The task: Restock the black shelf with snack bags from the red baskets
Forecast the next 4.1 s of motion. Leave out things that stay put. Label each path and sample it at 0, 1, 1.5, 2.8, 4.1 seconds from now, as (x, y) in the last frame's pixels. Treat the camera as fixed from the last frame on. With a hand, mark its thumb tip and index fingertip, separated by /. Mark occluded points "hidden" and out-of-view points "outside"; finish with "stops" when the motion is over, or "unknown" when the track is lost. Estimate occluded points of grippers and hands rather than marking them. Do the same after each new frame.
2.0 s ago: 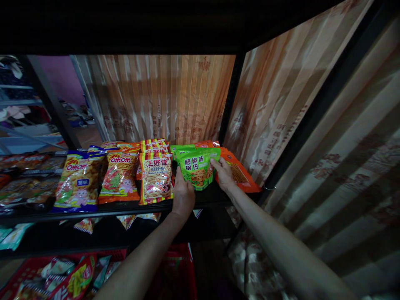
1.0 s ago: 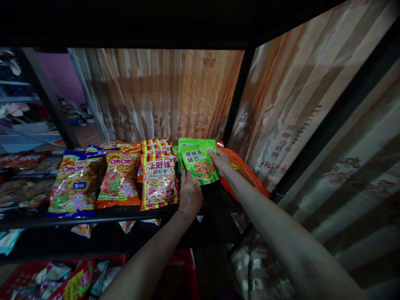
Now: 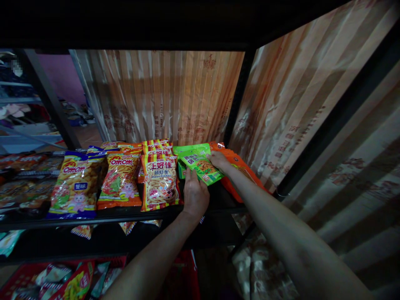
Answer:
green rice cracker bag: (202, 166) (200, 168) (198, 171) stops
left hand: (199, 182)/(195, 169) (200, 189)/(198, 174) (194, 202)/(195, 183) (171, 198)/(163, 182) (169, 195)/(163, 179)
right hand: (205, 157)/(205, 161) (214, 157)/(215, 158) (212, 160)/(214, 158) (211, 170)/(215, 162) (194, 191)/(194, 173)

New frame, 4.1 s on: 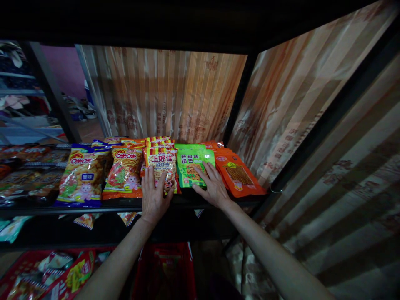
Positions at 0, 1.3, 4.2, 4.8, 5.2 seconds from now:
red onion snack bag: (76, 276) (76, 276) outside (97, 292) (99, 279)
left hand: (171, 188)/(166, 173) (168, 191)/(164, 173) (108, 266)/(116, 262) (115, 269)/(122, 260) (115, 259)/(121, 251)
right hand: (194, 185)/(195, 168) (195, 190)/(198, 169) (137, 289)/(138, 280) (145, 278)/(144, 275) (137, 297)/(138, 281)

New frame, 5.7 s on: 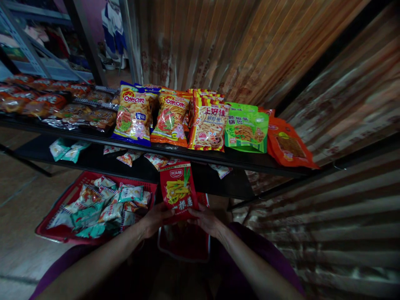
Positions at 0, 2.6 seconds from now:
right hand: (189, 210)/(186, 204) (198, 232)/(192, 223)

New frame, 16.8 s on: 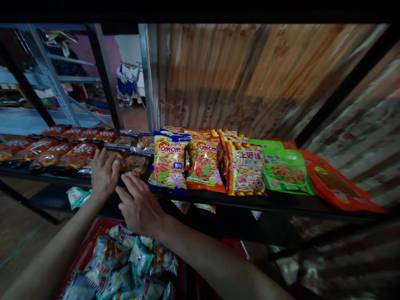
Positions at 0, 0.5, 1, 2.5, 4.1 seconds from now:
orange Mimi snack bag: (204, 164) (204, 164) (204, 164) (201, 162) (189, 162)
left hand: (119, 163)/(119, 155) (164, 170)/(154, 155) (163, 154)/(155, 143) (208, 160)/(197, 146) outside
right hand: (120, 205)/(118, 187) (183, 190)/(183, 170) (173, 172)/(173, 156) (212, 181)/(210, 163) outside

